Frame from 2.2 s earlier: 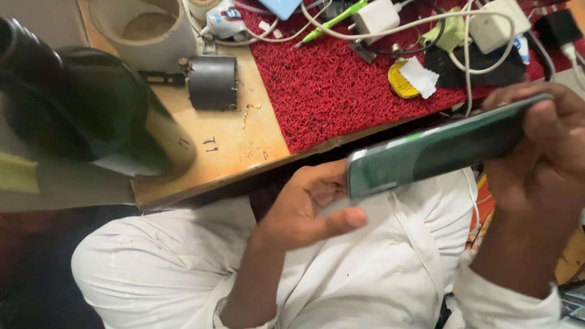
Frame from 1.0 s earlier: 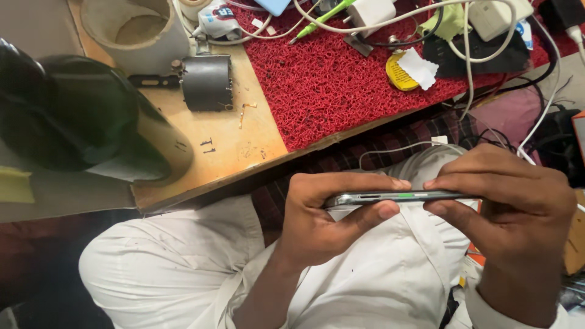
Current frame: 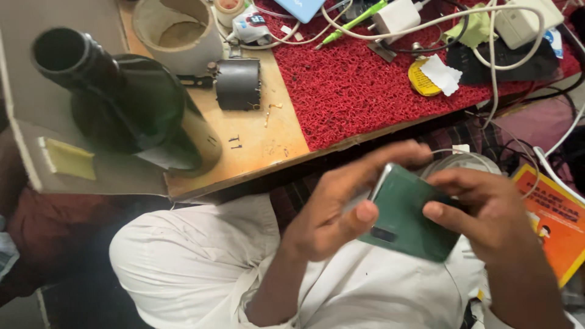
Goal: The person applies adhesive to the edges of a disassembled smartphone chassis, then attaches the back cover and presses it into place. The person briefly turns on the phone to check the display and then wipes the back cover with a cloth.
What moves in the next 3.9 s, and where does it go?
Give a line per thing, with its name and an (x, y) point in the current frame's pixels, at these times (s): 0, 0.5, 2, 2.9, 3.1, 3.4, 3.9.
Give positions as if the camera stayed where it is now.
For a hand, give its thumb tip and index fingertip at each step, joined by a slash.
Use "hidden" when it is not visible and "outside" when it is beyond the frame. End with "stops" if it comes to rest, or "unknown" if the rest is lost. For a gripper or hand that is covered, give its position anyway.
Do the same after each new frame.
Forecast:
green smartphone: (413, 215) (415, 225) (422, 189) (421, 186) (420, 186) (422, 185) (418, 190)
left hand: (387, 211)/(418, 163) (389, 213)/(384, 192) (375, 148)/(372, 117) (395, 166)/(364, 112) (394, 164)/(359, 120) (394, 165)/(360, 120) (375, 153)/(368, 126)
right hand: (425, 212)/(421, 190) (429, 214)/(387, 200) (471, 177)/(393, 170) (472, 177)/(399, 167) (471, 177)/(399, 170) (474, 178)/(403, 176) (472, 182)/(394, 174)

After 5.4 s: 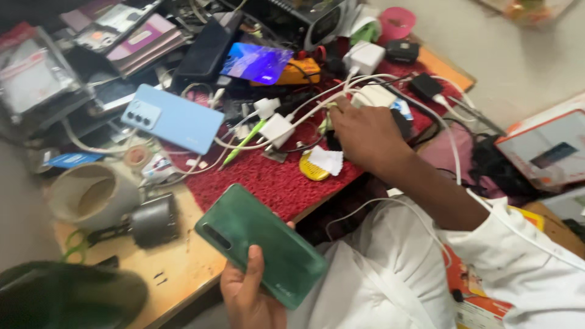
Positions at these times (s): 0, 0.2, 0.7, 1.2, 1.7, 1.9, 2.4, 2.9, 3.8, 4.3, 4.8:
green smartphone: (261, 245) (260, 247) (299, 257) (298, 259) (303, 280) (292, 275) (264, 273) (306, 328) outside (258, 316) (250, 215)
yellow-green cloth: (329, 119) (332, 131) (333, 212) (342, 219) (351, 226) (360, 212) (273, 176) (248, 185) (267, 188) stops
dark green glass bottle: (64, 297) (64, 297) (64, 297) (64, 297) (64, 297) (64, 297) (64, 297) (64, 297) (64, 297) (294, 213) (367, 239)
left hand: (256, 247)/(259, 222) (254, 247)/(263, 225) (284, 261)/(292, 244) (289, 267)/(295, 251) (288, 280)/(311, 256) (279, 273)/(301, 245) (253, 276)/(272, 249) outside/(305, 319) (267, 319)/(267, 298) (252, 316)/(263, 297) (250, 196)/(244, 182)
right hand: (344, 129)/(338, 123) (347, 135)/(344, 123) (327, 216)/(319, 200) (331, 216)/(322, 204) (356, 232)/(357, 216) (363, 207)/(359, 198) (273, 172)/(269, 162) (241, 187)/(242, 159) outside (289, 281)/(316, 175) (401, 240)/(430, 187)

